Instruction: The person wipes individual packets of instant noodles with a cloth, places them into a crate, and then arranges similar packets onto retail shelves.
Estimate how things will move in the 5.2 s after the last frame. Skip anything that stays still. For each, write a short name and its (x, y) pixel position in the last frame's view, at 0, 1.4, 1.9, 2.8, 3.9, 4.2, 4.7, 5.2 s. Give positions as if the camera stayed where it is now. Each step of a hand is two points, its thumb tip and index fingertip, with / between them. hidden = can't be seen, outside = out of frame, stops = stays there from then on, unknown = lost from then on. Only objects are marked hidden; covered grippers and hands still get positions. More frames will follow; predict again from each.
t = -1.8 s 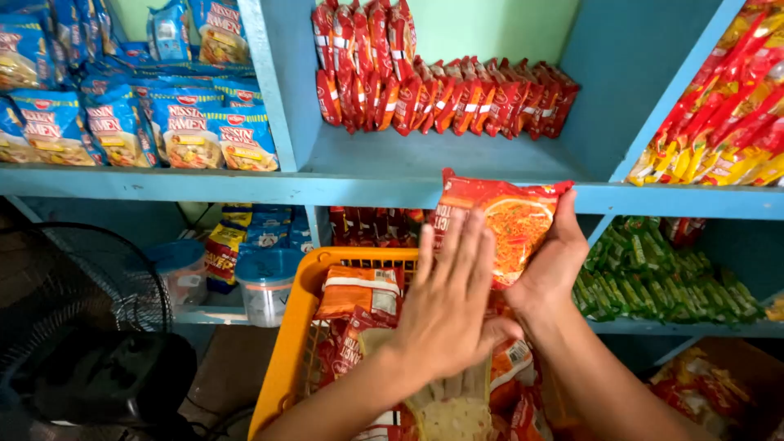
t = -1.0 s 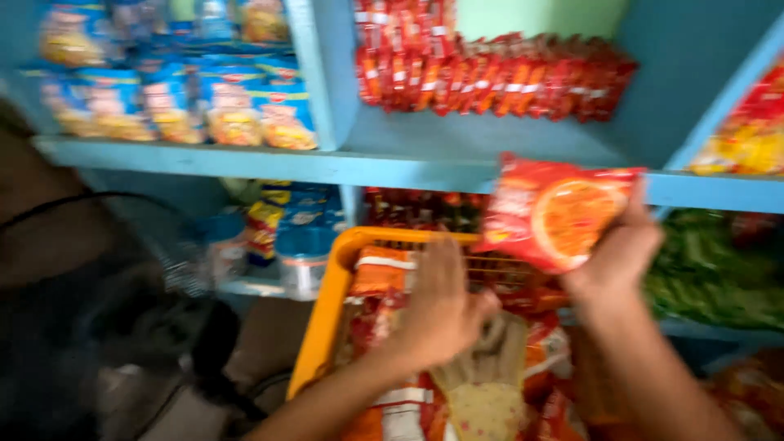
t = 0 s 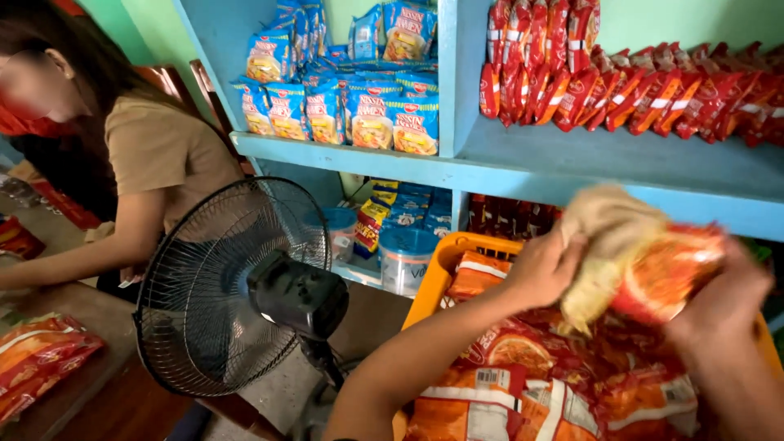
red Pancit Canton noodle packet: (668, 272) (600, 283) (620, 292) (659, 279) (642, 286) (672, 268) (640, 267) (606, 280)
beige and yellow wiping cloth: (604, 249) (574, 226) (598, 234) (663, 280) (604, 261) (578, 264) (581, 268) (578, 258)
left hand: (584, 241)/(583, 221) (592, 248)/(570, 210) (605, 267)/(585, 222) (667, 330)/(658, 271) (619, 273)/(604, 240) (595, 257)/(594, 236) (609, 264)/(597, 226) (587, 271)/(584, 242)
right hand: (723, 238)/(697, 225) (657, 241)/(622, 246) (655, 248)/(615, 248) (704, 247)/(643, 238) (684, 246)/(672, 265) (770, 231)/(733, 226) (739, 237)/(695, 225) (634, 248)/(635, 238)

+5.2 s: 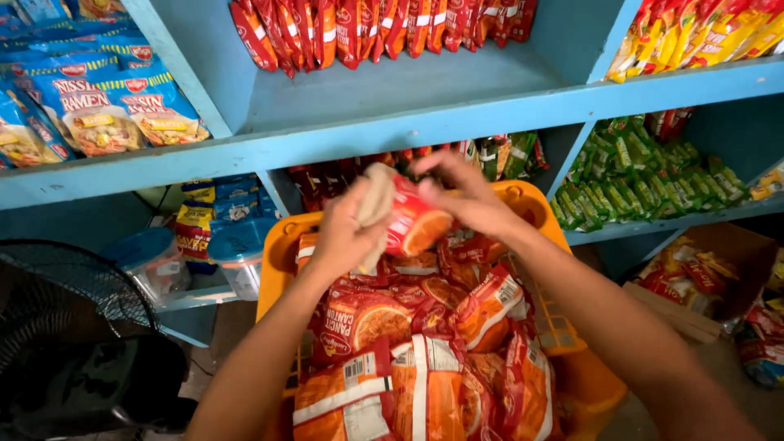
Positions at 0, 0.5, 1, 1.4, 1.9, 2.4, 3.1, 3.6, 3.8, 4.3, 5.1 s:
red Pancit Canton noodle packet: (413, 217) (422, 217) (413, 226) (429, 220) (441, 188) (396, 181) (395, 202) (397, 215) (394, 226) (389, 216) (410, 189)
beige and yellow wiping cloth: (375, 211) (362, 208) (354, 197) (378, 211) (374, 212) (427, 193) (394, 209) (352, 218) (346, 225) (344, 230) (415, 222)
left hand: (394, 215)/(381, 187) (382, 214)/(372, 184) (378, 201)/(362, 166) (407, 229)/(389, 170) (400, 220)/(387, 178) (457, 243)/(432, 194) (419, 234)/(393, 185) (363, 191)/(356, 173) (351, 188)/(345, 177) (336, 184)/(341, 181) (445, 276)/(421, 219)
right hand: (423, 177)/(422, 165) (430, 183)/(422, 190) (423, 208)/(430, 203) (434, 173)/(439, 175) (485, 135)/(483, 145) (444, 174)/(440, 176) (439, 180)/(423, 175) (440, 156)/(409, 151) (422, 178)/(425, 186) (401, 209)/(388, 184) (447, 174)/(409, 178)

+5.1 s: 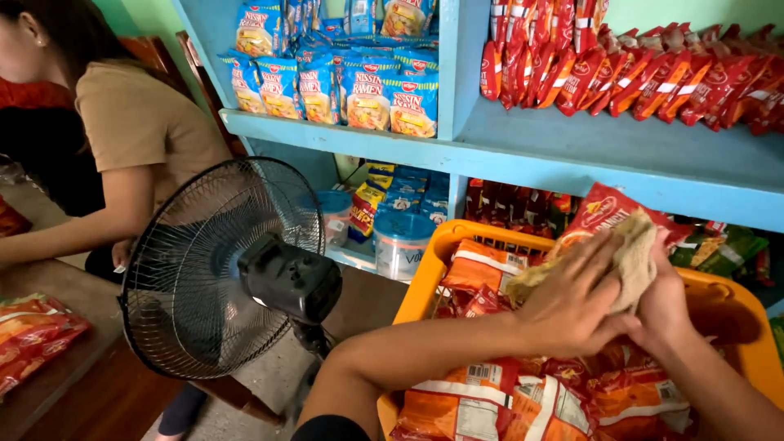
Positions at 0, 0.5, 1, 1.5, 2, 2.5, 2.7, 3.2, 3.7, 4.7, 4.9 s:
red Pancit Canton noodle packet: (612, 233) (645, 238) (629, 246) (620, 243) (640, 246) (636, 251) (645, 244) (644, 247) (637, 251) (619, 254) (622, 252)
beige and yellow wiping cloth: (622, 261) (606, 254) (603, 256) (617, 273) (605, 257) (602, 260) (593, 272) (594, 266) (591, 268) (606, 265) (603, 254)
left hand: (638, 322)/(627, 261) (613, 287)/(601, 241) (606, 269)/(597, 242) (607, 278)/(610, 257) (592, 278)/(600, 259) (586, 263)/(605, 226) (580, 266)/(607, 223) (583, 273)/(618, 230) (586, 268)/(597, 220) (608, 294)/(633, 254) (614, 284)/(624, 230)
right hand: (665, 232)/(613, 223) (698, 217)/(645, 197) (678, 223)/(621, 210) (674, 229)/(621, 227) (701, 222)/(641, 210) (690, 222)/(630, 215) (713, 221)/(649, 209) (704, 220)/(643, 210) (648, 234)/(633, 219) (646, 229)/(607, 227) (652, 230)/(609, 227)

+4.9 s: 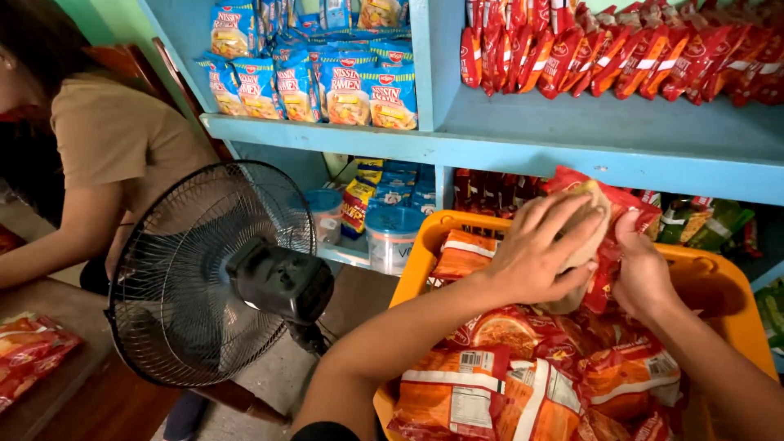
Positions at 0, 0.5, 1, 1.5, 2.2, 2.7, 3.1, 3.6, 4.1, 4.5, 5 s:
red Pancit Canton noodle packet: (603, 235) (597, 239) (592, 240) (593, 249) (639, 217) (664, 214) (649, 203) (604, 276) (573, 279) (579, 267) (568, 290)
beige and yellow wiping cloth: (582, 239) (562, 248) (565, 248) (558, 252) (622, 166) (549, 253) (550, 266) (540, 290) (518, 280) (539, 265) (532, 291)
left hand: (593, 268)/(601, 215) (593, 269)/(584, 197) (592, 262)/(570, 186) (589, 256)/(554, 181) (593, 203)/(619, 152) (617, 237)/(657, 182) (635, 244)/(674, 190) (619, 274)/(626, 206) (575, 222)/(558, 224) (543, 206)/(543, 204) (577, 252)/(572, 232)
right hand: (630, 212)/(589, 211) (621, 224)/(587, 215) (621, 227)/(582, 226) (621, 234)/(592, 225) (700, 179)/(661, 178) (715, 184)/(675, 166) (698, 187)/(660, 177) (650, 226)/(607, 220) (591, 247)/(560, 256) (629, 226)/(586, 231) (591, 248)/(550, 263)

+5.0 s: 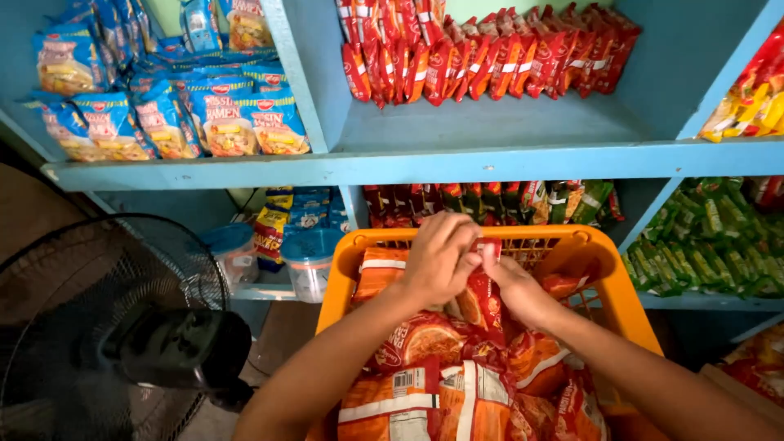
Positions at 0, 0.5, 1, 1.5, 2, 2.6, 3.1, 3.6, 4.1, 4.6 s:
red Pancit Canton noodle packet: (480, 289) (474, 292) (485, 310) (482, 307) (490, 316) (493, 315) (485, 299) (504, 270) (516, 295) (506, 278)
beige and yellow wiping cloth: (446, 300) (435, 300) (455, 299) (439, 304) (460, 295) (465, 324) (442, 311) (430, 268) (483, 312) (456, 299)
left hand: (477, 255)/(473, 235) (473, 238)/(454, 244) (469, 244)/(469, 243) (466, 244)/(455, 260) (417, 210)/(456, 212) (488, 257)/(476, 263) (485, 249)/(452, 250) (391, 190)/(412, 208) (518, 265)/(500, 241) (489, 232)/(457, 235)
right hand: (492, 246)/(462, 266) (477, 264)/(479, 283) (479, 266)/(477, 261) (477, 274)/(471, 268) (478, 276)/(476, 266) (480, 275)/(476, 262) (496, 267)/(501, 257) (538, 232)/(536, 227) (501, 261)/(504, 253) (518, 247)/(523, 237)

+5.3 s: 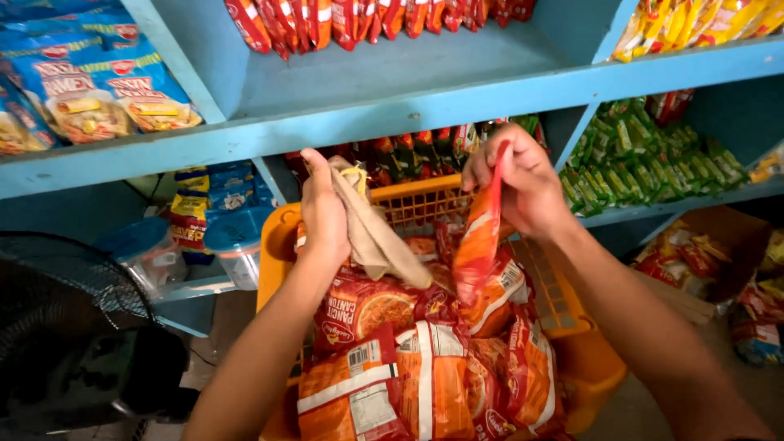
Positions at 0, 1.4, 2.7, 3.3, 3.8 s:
red Pancit Canton noodle packet: (480, 229) (418, 193) (412, 153) (384, 6) outside
beige and yellow wiping cloth: (374, 233) (415, 268) stops
left hand: (304, 153)/(346, 168) (386, 183)/(391, 185) (370, 176)/(371, 182) (347, 27)/(339, 41) outside
right hand: (500, 160)/(493, 164) (444, 180)/(453, 144) (473, 153)/(465, 137) (401, 107)/(412, 41) outside

